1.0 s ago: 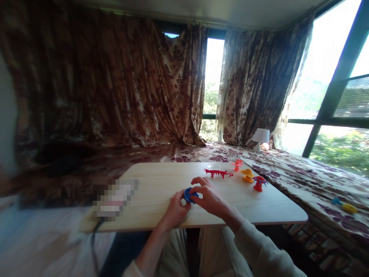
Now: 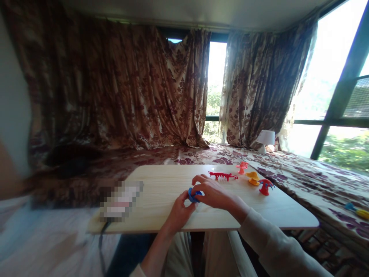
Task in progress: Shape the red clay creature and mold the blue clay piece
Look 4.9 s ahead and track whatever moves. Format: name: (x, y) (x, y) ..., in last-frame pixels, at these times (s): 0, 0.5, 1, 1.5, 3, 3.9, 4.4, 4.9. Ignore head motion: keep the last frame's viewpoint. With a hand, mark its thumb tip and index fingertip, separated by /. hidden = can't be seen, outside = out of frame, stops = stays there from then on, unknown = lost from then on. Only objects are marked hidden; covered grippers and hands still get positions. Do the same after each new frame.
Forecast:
blue clay piece: (194, 195) (195, 198) (194, 197) (192, 199) (195, 197) (194, 202) (195, 204) (195, 206)
left hand: (196, 204)/(198, 196) (193, 207)/(200, 197) (195, 205)/(199, 194) (197, 205)/(198, 197) (195, 206)/(200, 200) (191, 194)/(191, 195) stops
right hand: (197, 197)/(191, 199) (195, 198)/(193, 200) (197, 197)/(193, 199) (195, 197)/(193, 198) (197, 189)/(194, 187) (196, 196)/(193, 198) stops

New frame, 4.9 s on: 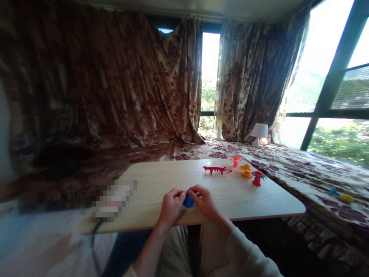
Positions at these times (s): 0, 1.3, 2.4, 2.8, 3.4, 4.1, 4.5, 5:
left hand: (186, 190)/(187, 194) (192, 201)/(194, 190) (190, 202)/(193, 192) (191, 204)/(196, 194) (191, 204)/(194, 191) (191, 205)/(196, 192) (191, 204)/(193, 192) (191, 202)/(193, 191)
right hand: (189, 191)/(186, 195) (192, 187)/(189, 190) (192, 194)/(191, 195) (197, 192)/(193, 192) (195, 191)/(193, 193) (195, 192)/(192, 193) (196, 189)/(193, 190) (194, 193)/(190, 193)

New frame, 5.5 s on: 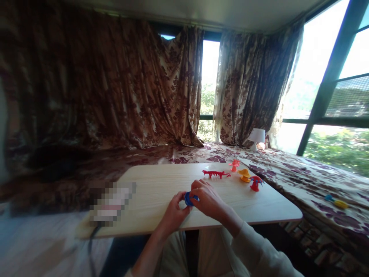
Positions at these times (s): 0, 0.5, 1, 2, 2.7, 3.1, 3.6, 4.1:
left hand: (191, 206)/(192, 196) (191, 205)/(186, 193) (186, 205)/(186, 192) (188, 197)/(189, 198) (190, 206)/(191, 195) (191, 210)/(193, 202) (190, 208)/(191, 200) (189, 205)/(191, 194)
right hand: (192, 199)/(189, 201) (192, 194)/(190, 197) (195, 195)/(191, 196) (192, 198)/(189, 202) (194, 192)/(191, 194) (192, 194)/(189, 198) (193, 189)/(191, 193) (190, 188)/(189, 193)

